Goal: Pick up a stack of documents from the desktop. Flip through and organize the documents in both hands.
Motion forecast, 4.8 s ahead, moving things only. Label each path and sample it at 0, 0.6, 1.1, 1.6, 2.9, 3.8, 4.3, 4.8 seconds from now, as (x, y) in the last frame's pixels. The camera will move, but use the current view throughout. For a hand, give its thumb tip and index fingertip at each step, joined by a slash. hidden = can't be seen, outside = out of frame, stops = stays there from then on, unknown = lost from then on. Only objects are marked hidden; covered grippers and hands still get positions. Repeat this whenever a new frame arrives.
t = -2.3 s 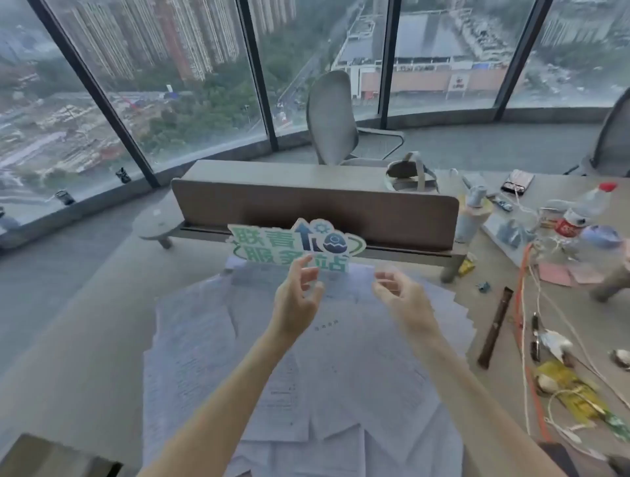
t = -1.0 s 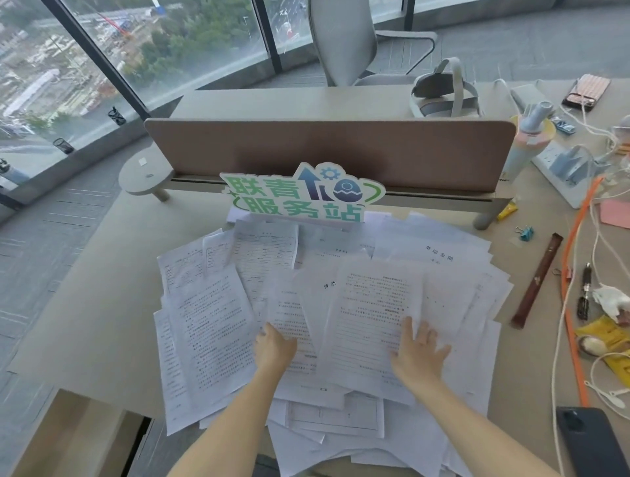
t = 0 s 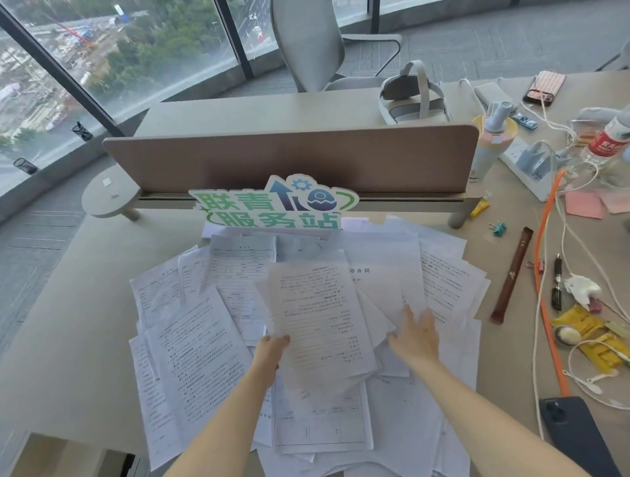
stack of white printed documents: (320, 325) (346, 316) (343, 304) (345, 289) (329, 336) (320, 329) (301, 346) (306, 359)
left hand: (288, 340)/(286, 337) (321, 342)/(326, 337) (323, 324)/(318, 319) (311, 296)/(312, 309) (297, 317)/(299, 312) (293, 326)/(295, 304) (272, 320)/(279, 317) (292, 341)/(295, 334)
right hand: (390, 331)/(408, 306) (384, 322)/(400, 307) (377, 307)/(377, 298) (369, 281)/(368, 270) (360, 314)/(362, 302) (356, 301)/(354, 297) (349, 313)/(356, 298) (345, 319)/(350, 309)

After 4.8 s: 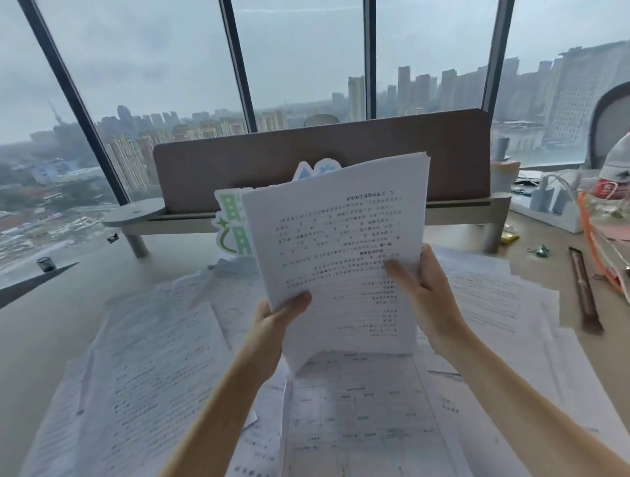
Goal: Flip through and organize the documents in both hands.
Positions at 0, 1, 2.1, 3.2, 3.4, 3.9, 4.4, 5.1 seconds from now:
stack of white printed documents: (340, 261) (318, 308) (307, 316) (330, 333) (331, 336) (330, 338) (379, 321) (379, 293)
left hand: (313, 298)/(318, 283) (284, 315)/(290, 320) (277, 335)/(280, 342) (293, 345)/(301, 349) (298, 347)/(306, 350) (300, 354)/(304, 342) (315, 331)/(316, 325) (329, 344)/(329, 314)
right hand: (386, 260)/(392, 254) (406, 316)/(431, 302) (430, 315)/(433, 311) (447, 333)/(451, 321) (447, 334)/(452, 330) (433, 217)/(416, 212) (439, 284)/(428, 290) (435, 278)/(432, 273)

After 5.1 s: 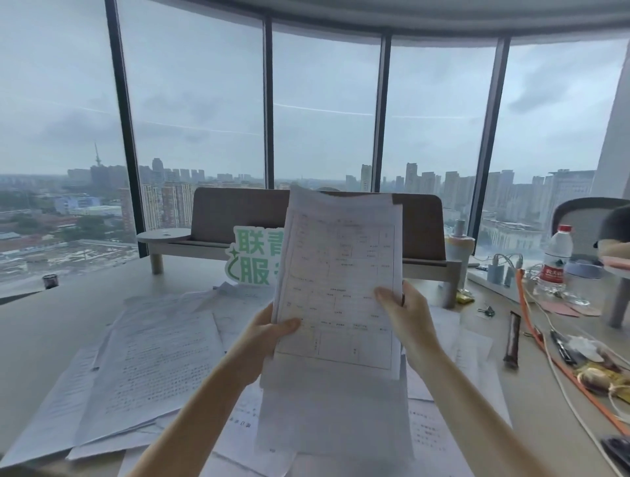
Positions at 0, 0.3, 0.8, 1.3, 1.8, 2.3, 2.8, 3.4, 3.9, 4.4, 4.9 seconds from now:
stack of white printed documents: (340, 295) (334, 246) (329, 303) (327, 306) (332, 325) (315, 296) (306, 358) (320, 350) (319, 351) (312, 348) (278, 341)
left hand: (300, 325)/(304, 306) (290, 281)/(294, 269) (294, 293)/(299, 287) (301, 313)/(303, 303) (300, 326)/(305, 322) (289, 308)/(292, 309) (271, 343)/(270, 354) (287, 341)/(289, 353) (287, 342)/(290, 352) (288, 342)/(291, 349) (285, 308)/(278, 327)
right hand: (378, 289)/(377, 287) (372, 241)/(372, 248) (367, 244)/(376, 229) (360, 233)/(370, 188) (366, 311)/(375, 292) (358, 325)/(354, 314) (384, 356)/(403, 355) (397, 350)/(419, 335) (403, 349)/(417, 343) (395, 310)/(394, 315) (389, 261)/(381, 266)

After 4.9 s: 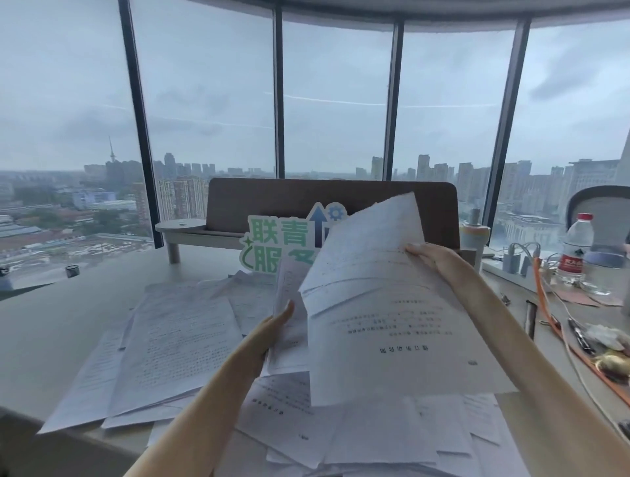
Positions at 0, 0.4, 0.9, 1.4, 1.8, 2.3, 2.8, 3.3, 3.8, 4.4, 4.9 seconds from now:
stack of white printed documents: (293, 325) (349, 326) (354, 339) (356, 336) (354, 327) (345, 327) (350, 327) (345, 316) (344, 285) (343, 290) (344, 293)
left hand: (301, 292)/(293, 312) (311, 337)/(312, 328) (311, 346)/(317, 340) (311, 339)/(314, 335) (302, 329)/(304, 324) (293, 314)/(296, 313) (307, 313)/(311, 314) (313, 325)/(316, 315) (315, 288)/(321, 283) (314, 299)/(319, 293) (312, 302)/(317, 295)
right hand: (404, 246)/(395, 252) (397, 316)/(396, 311) (402, 313)/(403, 312) (414, 318)/(415, 313) (423, 313)/(428, 309) (394, 322)/(389, 316) (387, 323)/(385, 317) (385, 311)/(376, 298) (388, 255)/(399, 229) (380, 229)/(391, 193) (384, 251)/(403, 227)

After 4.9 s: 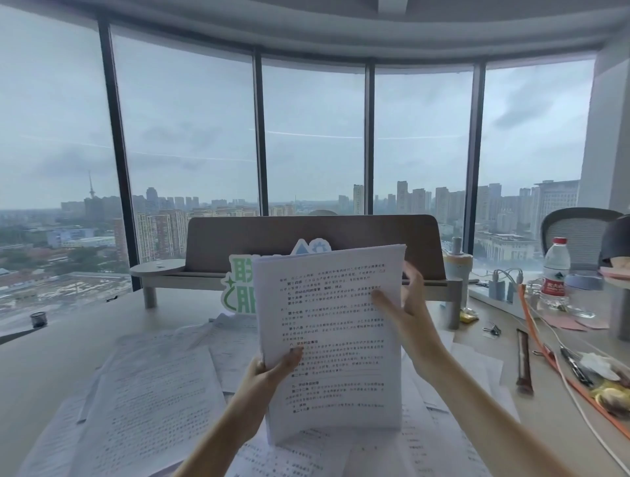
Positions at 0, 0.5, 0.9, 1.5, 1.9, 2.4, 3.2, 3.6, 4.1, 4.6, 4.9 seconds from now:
stack of white printed documents: (333, 341) (322, 361) (318, 393) (318, 394) (316, 394) (318, 393) (319, 393) (323, 391) (315, 398) (300, 389) (351, 372)
left hand: (299, 354)/(303, 345) (290, 355)/(297, 362) (285, 383)/(287, 391) (284, 383)/(285, 396) (286, 382)/(288, 392) (288, 382)/(293, 392) (289, 382)/(294, 391) (292, 384)/(294, 386) (293, 389)/(297, 389) (289, 380)/(290, 381) (281, 347)/(296, 357)
right hand: (372, 295)/(389, 267) (385, 338)/(384, 346) (399, 381)/(417, 372) (402, 375)/(421, 351) (401, 378)/(415, 373) (420, 372)/(427, 380) (416, 378)/(422, 378) (402, 378)/(415, 378) (389, 304)/(399, 305) (371, 242)/(377, 241) (394, 320)/(397, 318)

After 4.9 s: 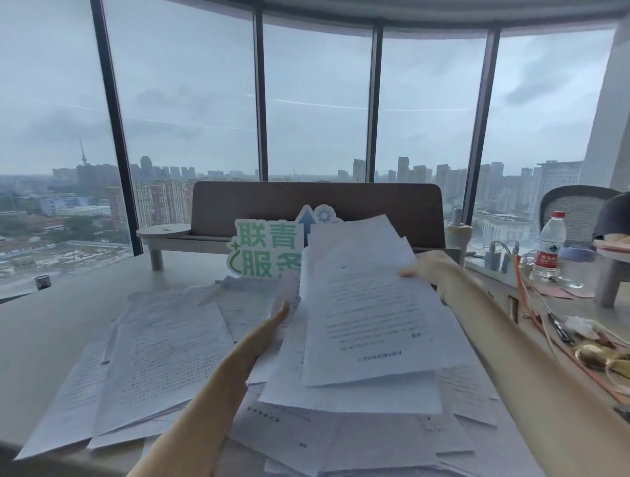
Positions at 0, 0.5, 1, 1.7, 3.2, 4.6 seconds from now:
stack of white printed documents: (354, 325) (351, 345) (349, 344) (350, 345) (343, 336) (343, 279)
left hand: (290, 301)/(303, 311) (303, 335)/(303, 328) (296, 317)/(298, 325) (291, 316)/(293, 322) (309, 316)/(310, 315) (308, 287)/(316, 286)
right hand: (397, 279)/(399, 277) (398, 311)/(404, 312) (399, 309)/(409, 319) (390, 329)/(390, 331) (388, 317)/(385, 320) (379, 267)/(386, 244)

